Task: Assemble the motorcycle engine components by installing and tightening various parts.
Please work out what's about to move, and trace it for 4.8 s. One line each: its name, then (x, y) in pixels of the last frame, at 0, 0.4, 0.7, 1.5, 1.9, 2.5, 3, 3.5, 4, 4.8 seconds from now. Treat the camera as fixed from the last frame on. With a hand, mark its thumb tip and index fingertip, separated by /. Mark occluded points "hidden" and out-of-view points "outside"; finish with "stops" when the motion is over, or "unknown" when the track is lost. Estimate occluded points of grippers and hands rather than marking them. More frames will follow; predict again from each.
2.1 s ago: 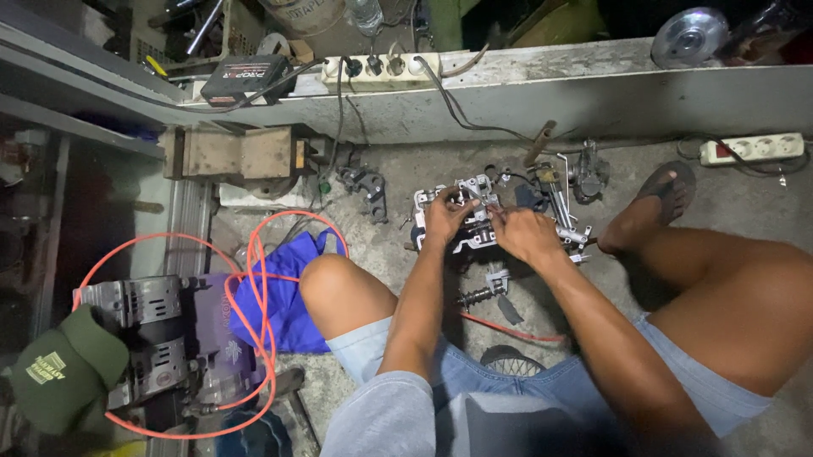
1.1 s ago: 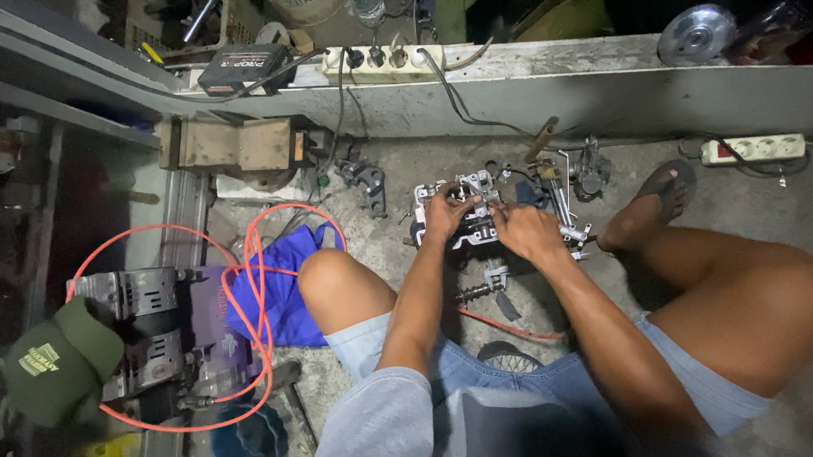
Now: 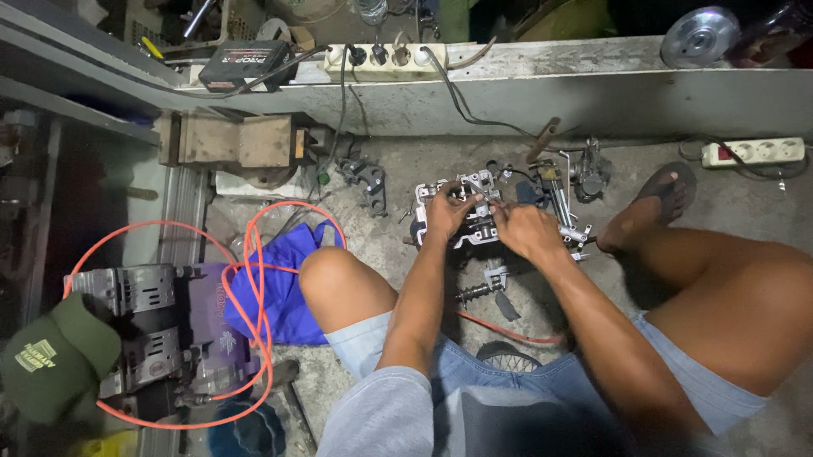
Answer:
left hand: (483, 197)/(462, 186) (482, 196)/(461, 186) (482, 197)/(462, 186) (483, 197)/(461, 187) (483, 196)/(462, 186) (493, 200)/(462, 185) (495, 201)/(466, 184) (501, 196)/(469, 185) stops
right hand: (496, 220)/(510, 227) (496, 220)/(512, 229) (496, 221)/(512, 227) (496, 220)/(511, 228) (496, 218)/(510, 225) (514, 215)/(528, 225) (511, 223)/(525, 232) (511, 224)/(527, 238) (513, 228)/(527, 233) (509, 224)/(526, 231)

